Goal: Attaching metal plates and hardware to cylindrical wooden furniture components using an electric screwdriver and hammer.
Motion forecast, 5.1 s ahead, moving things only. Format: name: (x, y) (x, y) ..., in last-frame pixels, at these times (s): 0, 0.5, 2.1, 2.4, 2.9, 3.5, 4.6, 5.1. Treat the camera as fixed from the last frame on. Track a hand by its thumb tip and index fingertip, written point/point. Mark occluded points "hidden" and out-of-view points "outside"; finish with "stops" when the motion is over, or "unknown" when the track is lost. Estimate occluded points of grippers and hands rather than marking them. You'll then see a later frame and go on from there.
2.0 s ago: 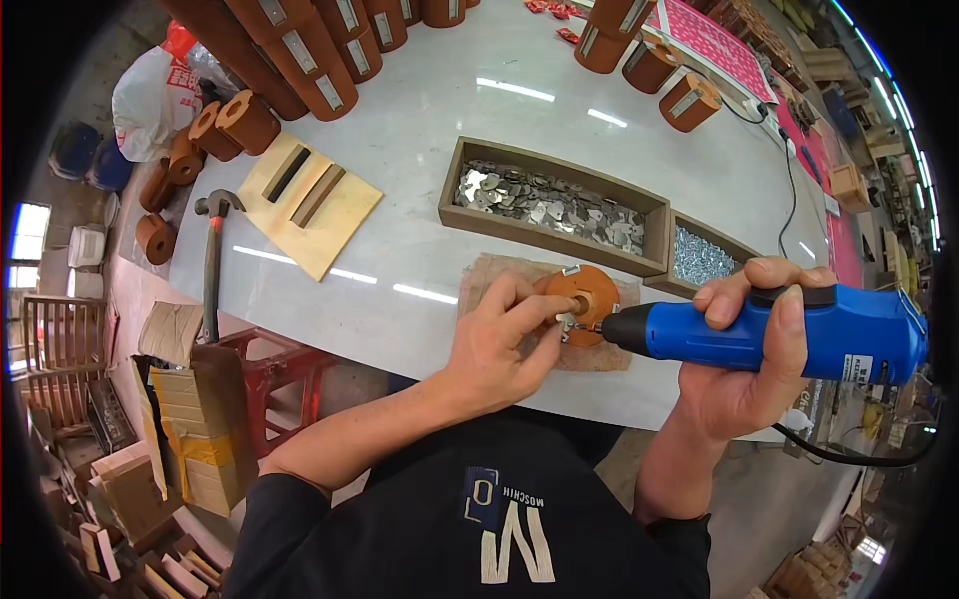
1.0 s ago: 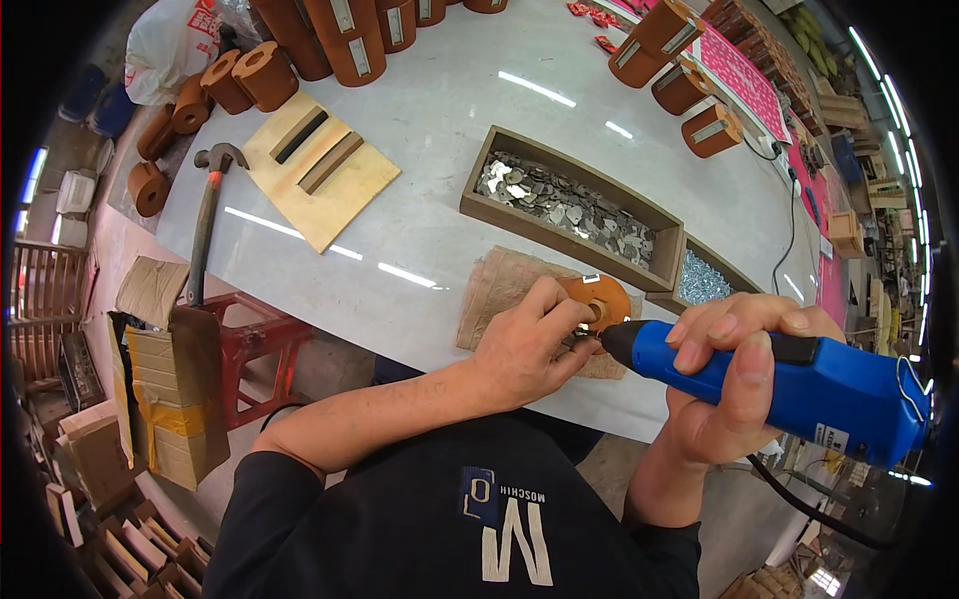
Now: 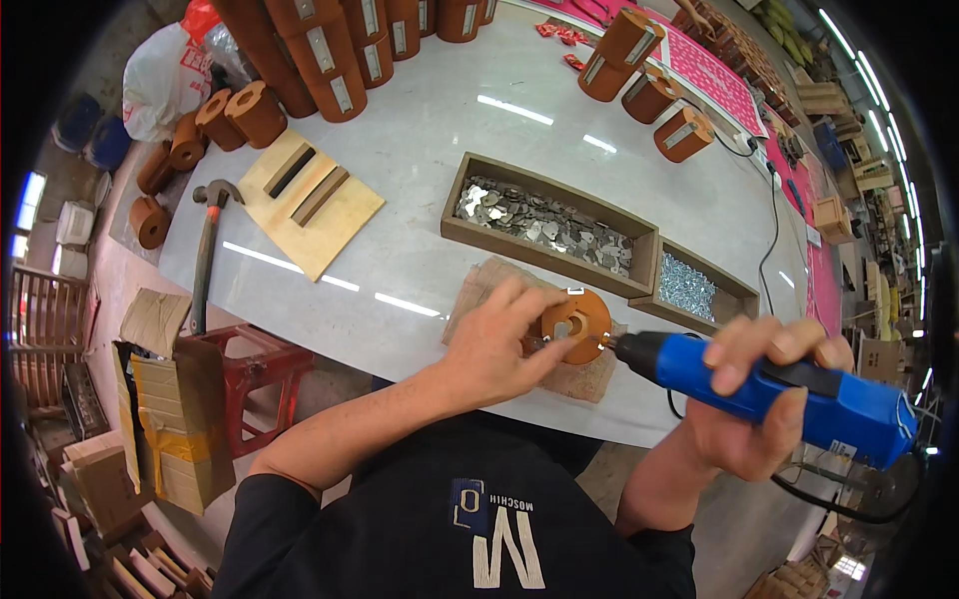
blue electric screwdriver: (764, 389) (728, 429) (715, 421) (714, 421) (708, 418) (711, 408) (767, 402) (759, 359)
left hand: (561, 339)/(563, 297) (540, 223)/(550, 217) (536, 216)/(535, 207) (530, 202)/(520, 196) (566, 285)/(556, 287) (560, 290)/(561, 278) (524, 182)/(576, 254) (550, 254)/(587, 280)
right hand: (790, 410)/(831, 337) (737, 415)/(756, 395) (692, 408)/(716, 387) (690, 408)/(713, 388) (677, 406)/(705, 381) (676, 398)/(704, 371) (817, 408)/(832, 359) (822, 358)/(833, 309)

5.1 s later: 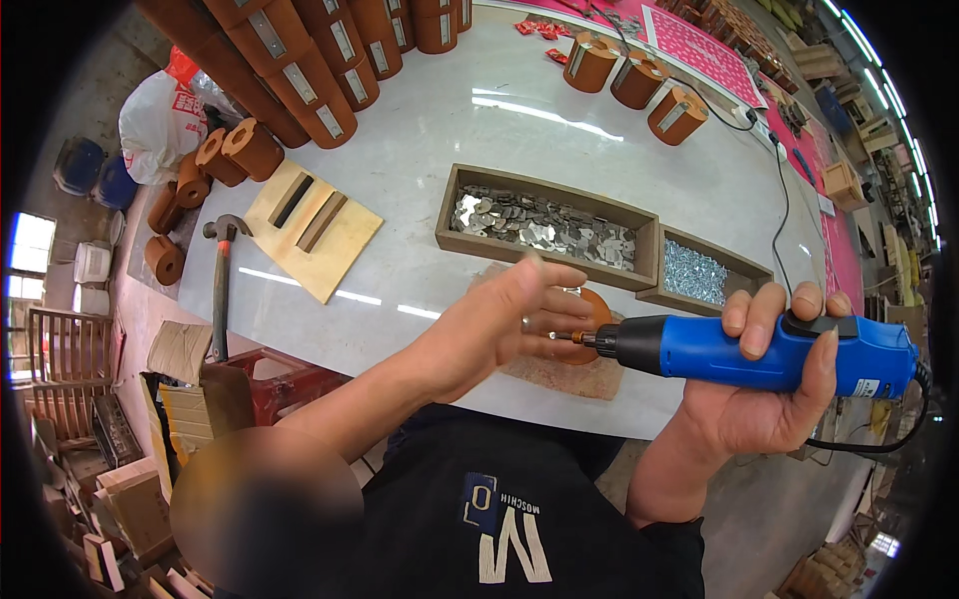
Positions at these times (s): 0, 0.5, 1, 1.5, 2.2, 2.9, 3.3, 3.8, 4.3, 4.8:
blue electric screwdriver: (761, 352) (766, 366) (765, 359) (771, 344) (772, 331) (761, 299) (753, 275) (730, 246) (731, 232) (816, 379)
left hand: (531, 260)/(581, 280) (564, 350)/(570, 334) (567, 354)/(562, 343) (573, 342)/(570, 328) (573, 292)/(561, 292) (575, 288)/(561, 292) (574, 291)/(559, 294) (579, 286)/(565, 290) (574, 284)/(562, 286) (568, 244)/(564, 231)
right hand: (830, 346)/(840, 290) (847, 364)/(854, 309) (846, 356)/(852, 303) (836, 336)/(842, 279) (807, 311)/(824, 258) (757, 262)/(790, 219) (673, 233)/(724, 197) (647, 209)/(695, 168) (626, 233)/(669, 170) (845, 399)/(878, 326)

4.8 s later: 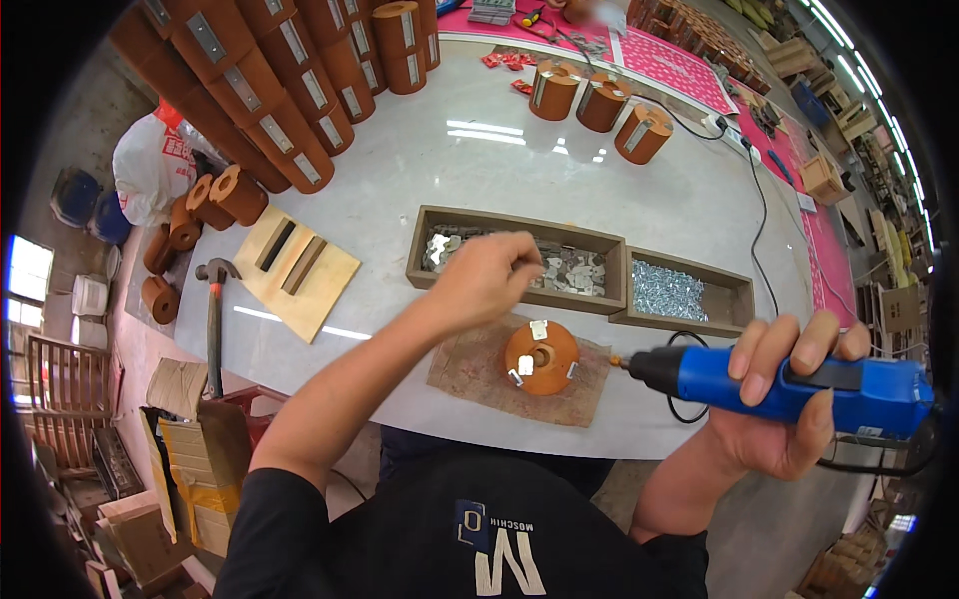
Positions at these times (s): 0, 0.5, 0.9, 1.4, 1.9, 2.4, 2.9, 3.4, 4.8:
blue electric screwdriver: (782, 386) (766, 411) (763, 311) (760, 315) (792, 352) (779, 344) (772, 370) (746, 383) (752, 420)
small metal plate: hidden hidden hidden hidden hidden (546, 260) (568, 363) stops
left hand: (537, 274)/(533, 262) (537, 270)/(535, 258) (534, 262)/(528, 250) (534, 270)/(541, 254) (544, 242)/(532, 238) (549, 256)/(545, 253) (546, 381)/(568, 369) (600, 378)/(621, 396) (562, 428)/(568, 438)
right hand: (815, 404)/(848, 322) (788, 395)/(805, 370) (773, 281)/(785, 281) (779, 288)/(789, 287) (828, 340)/(829, 339) (816, 328)/(817, 326) (818, 359)/(821, 343) (823, 365)/(820, 329) (828, 416)/(828, 372)

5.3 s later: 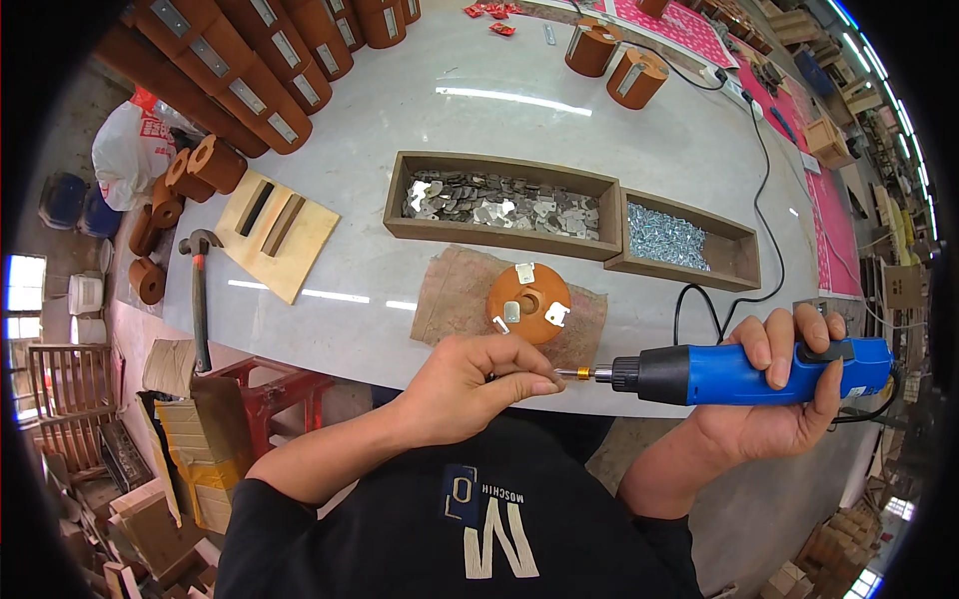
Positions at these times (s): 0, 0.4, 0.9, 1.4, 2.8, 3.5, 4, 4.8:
blue electric screwdriver: (752, 373) (737, 369) (738, 364) (757, 361) hidden (748, 328) (723, 310) (692, 322)
brown wooden cylinder with metal brackets: (527, 302) (527, 302) (527, 302) (527, 302) (535, 321) (536, 321) (539, 324) (543, 327)
left hand: (542, 375)/(549, 370) (545, 389)/(540, 375) (550, 385)/(525, 378) (559, 371)/(563, 334) (550, 302)/(564, 299) stops
right hand: (839, 372)/(839, 321) (820, 365)/(825, 305) (817, 355)/(820, 296) (815, 363)/(825, 293) unknown

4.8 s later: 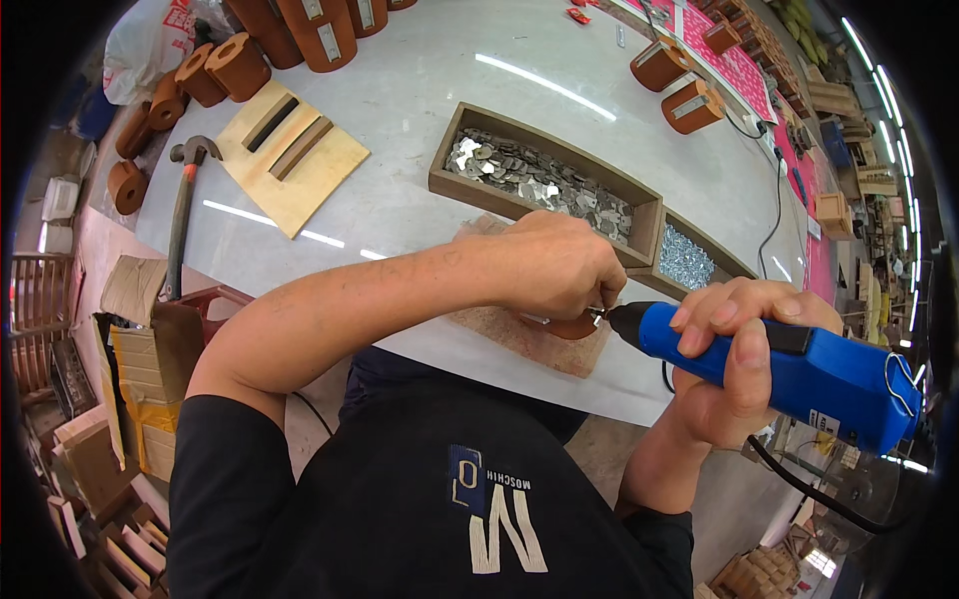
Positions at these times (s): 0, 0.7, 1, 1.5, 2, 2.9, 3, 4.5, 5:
blue electric screwdriver: (767, 364) (777, 396) (681, 375) (663, 373) (661, 378) (620, 354) (621, 352) (642, 379) (639, 376)
brown wooden cylinder with metal brackets: (571, 320) (566, 296) (584, 277) (606, 54) (624, 53) stops
brown wooden cylinder with metal brackets: hidden hidden outside outside outside (563, 322) stops
small metal plate: (549, 299) (549, 299) (561, 285) (599, 51) (620, 55) hidden hidden hidden hidden
small metal plate: (573, 266) (573, 266) (575, 238) (590, 31) (611, 35) hidden hidden hidden hidden
small metal plate: (596, 314) (590, 304) (613, 282) (619, 43) (638, 48) hidden hidden hidden hidden
small metal plate: hidden hidden hidden hidden hidden hidden hidden (508, 154) (531, 170)
left hand: (590, 299)/(600, 303) (555, 362)/(577, 243) (548, 330)/(545, 242) (624, 74)/(574, 31) outside (519, 345)/(552, 312) (524, 323)/(550, 286) (500, 156)/(490, 154) (516, 183)/(506, 185)
right hand: (743, 326)/(799, 290) (801, 416)/(829, 371) (662, 370)/(675, 342) (637, 371)/(651, 347) (636, 371)/(647, 352) (595, 357)/(606, 318) (595, 357)/(606, 317) (609, 381)/(624, 344) (604, 383)/(621, 337)

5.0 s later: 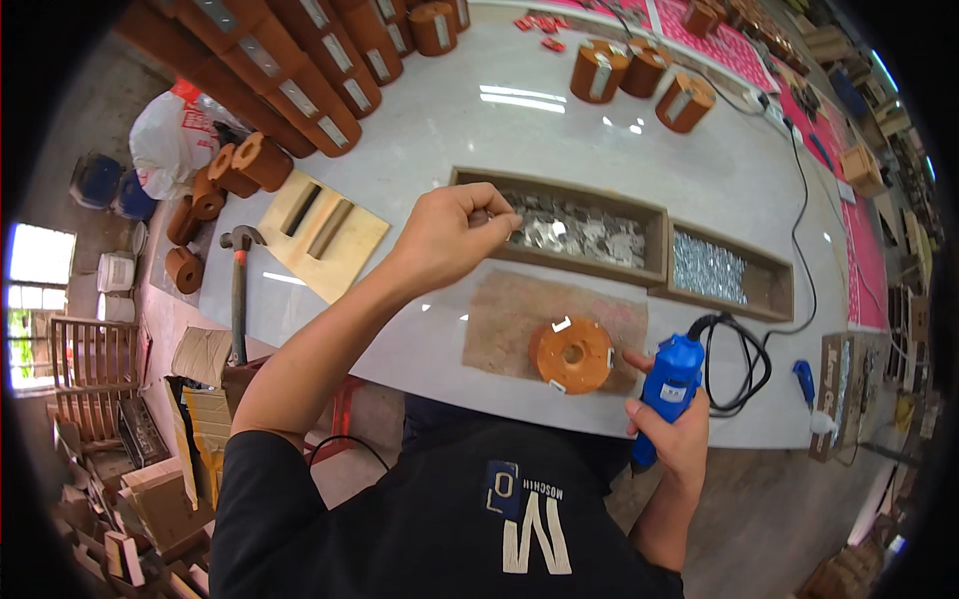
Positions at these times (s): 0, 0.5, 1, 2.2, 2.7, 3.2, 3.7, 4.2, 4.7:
blue electric screwdriver: (667, 395) (664, 393) (775, 407) (760, 381) (752, 384) (743, 380) (753, 398) (758, 388) (763, 382)
small metal plate: (517, 219) (557, 333) stops
left hand: (511, 232)/(504, 235) (560, 330)/(544, 319) (529, 256)/(590, 320) (539, 368)/(545, 358) (560, 391)/(556, 377) (561, 402)/(550, 392) (564, 396)/(550, 384) (570, 386)/(561, 343) (556, 337)/(554, 322)
right hand: (630, 407)/(645, 359) (623, 410)/(639, 365) (855, 417)/(867, 348) (840, 370)/(843, 326) (832, 370)/(834, 324) (818, 360)/(817, 313) (837, 400)/(843, 343) (830, 383)/(839, 322) (826, 390)/(847, 326)

